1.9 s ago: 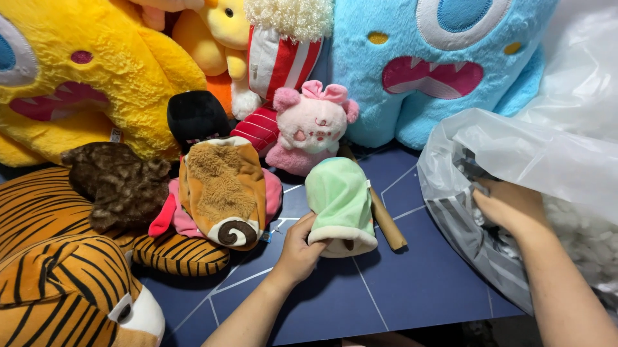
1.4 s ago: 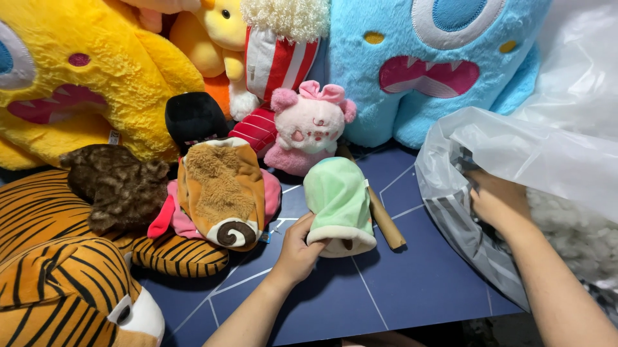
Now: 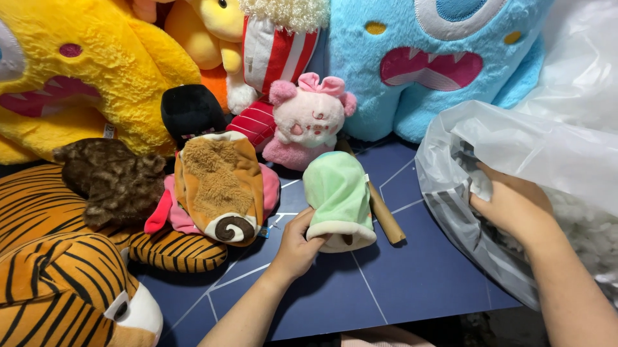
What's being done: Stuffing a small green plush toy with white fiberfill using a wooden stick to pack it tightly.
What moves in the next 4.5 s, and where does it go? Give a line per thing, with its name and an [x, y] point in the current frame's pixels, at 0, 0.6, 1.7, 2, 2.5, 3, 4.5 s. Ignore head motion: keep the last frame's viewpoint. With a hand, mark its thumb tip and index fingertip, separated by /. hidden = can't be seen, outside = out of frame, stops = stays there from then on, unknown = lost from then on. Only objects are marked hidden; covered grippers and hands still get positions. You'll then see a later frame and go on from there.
small green plush toy: [339, 201] [340, 202] [330, 202] [327, 202] stops
clump of white fiberfill: [480, 185] [486, 195] [386, 182] [342, 205] [342, 212] [329, 206] [348, 211]
left hand: [329, 236]/[333, 221] [328, 237]/[334, 221] [323, 229]/[325, 218] [326, 227]/[318, 223] [324, 241]/[323, 229] [323, 245]/[322, 233] [335, 249]/[332, 241]
right hand: [469, 196]/[477, 164] [487, 200]/[497, 192] [405, 175]/[391, 183] [358, 207]/[345, 205] [337, 219]/[341, 213] [339, 218]/[334, 210] [343, 224]/[350, 202]

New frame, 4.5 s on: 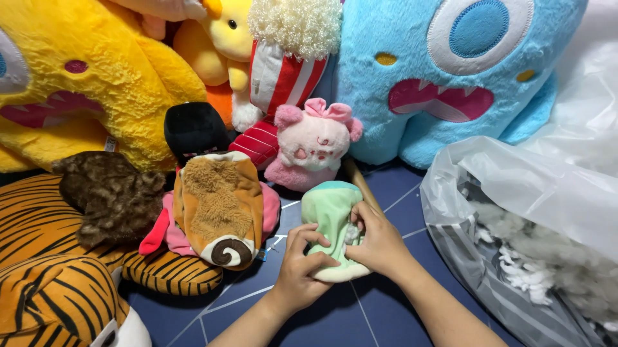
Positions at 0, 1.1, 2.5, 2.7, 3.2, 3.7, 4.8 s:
brown wooden stick: [368, 196] [368, 196] [368, 196] [368, 196] [376, 220] [383, 223] [408, 286]
left hand: [338, 274]/[336, 266] [339, 278]/[339, 271] [325, 269]/[325, 257] [325, 274]/[325, 264] [320, 274]/[328, 258] [323, 275]/[337, 260] [330, 277]/[336, 275]
right hand: [347, 247]/[355, 225] [356, 240]/[357, 207] [347, 244]/[350, 194] [351, 241]/[350, 197] [374, 243]/[368, 206] [400, 261]/[398, 234] [427, 303]/[447, 286]

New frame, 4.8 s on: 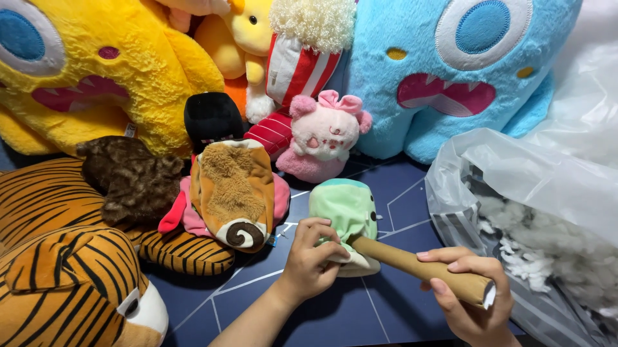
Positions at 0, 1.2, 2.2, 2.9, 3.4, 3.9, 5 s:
small green plush toy: [344, 224] [346, 208] [357, 224] [346, 215] [340, 217] [341, 211] [335, 213]
brown wooden stick: [418, 265] [430, 240] [402, 267] [424, 272] [380, 250] [426, 246] [371, 256]
left hand: [339, 259]/[345, 257] [328, 244]/[321, 231] [335, 249]/[335, 237] [329, 237]/[320, 237] [347, 268]/[354, 252] [331, 244]/[331, 223] [331, 252]/[339, 240]
right hand: [435, 284]/[455, 267] [452, 246]/[459, 240] [392, 268]/[400, 261] [431, 281]/[439, 272] [367, 249]/[372, 240] [441, 251]/[439, 242] [358, 260]/[361, 248]

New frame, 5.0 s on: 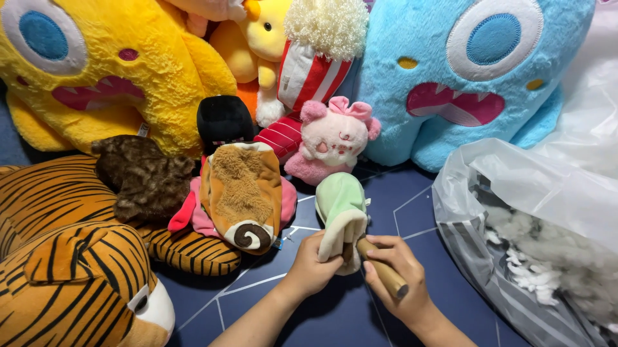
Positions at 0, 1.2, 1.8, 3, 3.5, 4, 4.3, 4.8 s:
small green plush toy: [343, 221] [347, 219] [357, 222] [343, 230] [357, 236] [366, 233] [351, 219] [364, 220]
brown wooden stick: [379, 265] [377, 267] [430, 244] [390, 267] [422, 298] [398, 287] [406, 275] [403, 284]
left hand: [338, 260]/[346, 248] [352, 266]/[354, 254] [345, 263]/[338, 203] [327, 241]/[336, 225] [331, 262]/[339, 230] [344, 272]/[343, 277] [344, 254]/[333, 215] [348, 265]/[347, 255]
right hand: [365, 268]/[368, 256] [362, 269]/[361, 255] [447, 243]/[435, 235] [374, 266]/[374, 256] [414, 304]/[418, 294] [381, 274]/[386, 268] [392, 280]/[397, 268] [390, 291]/[388, 278]

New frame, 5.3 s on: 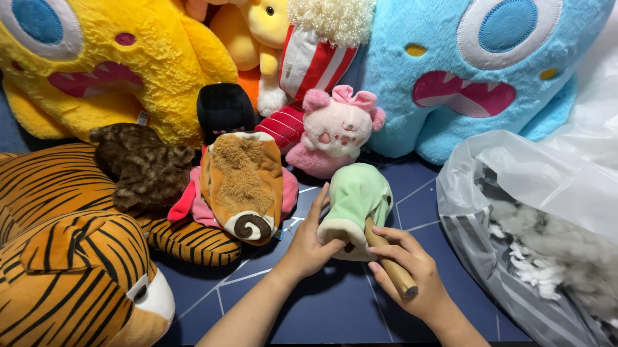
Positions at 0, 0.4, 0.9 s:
brown wooden stick: [389, 258] [408, 260] [378, 247]
left hand: [344, 245]/[328, 186] [317, 224]/[319, 184] [328, 230]/[333, 200]
right hand: [372, 268]/[370, 253] [411, 282]/[405, 269] [364, 259]/[361, 246]

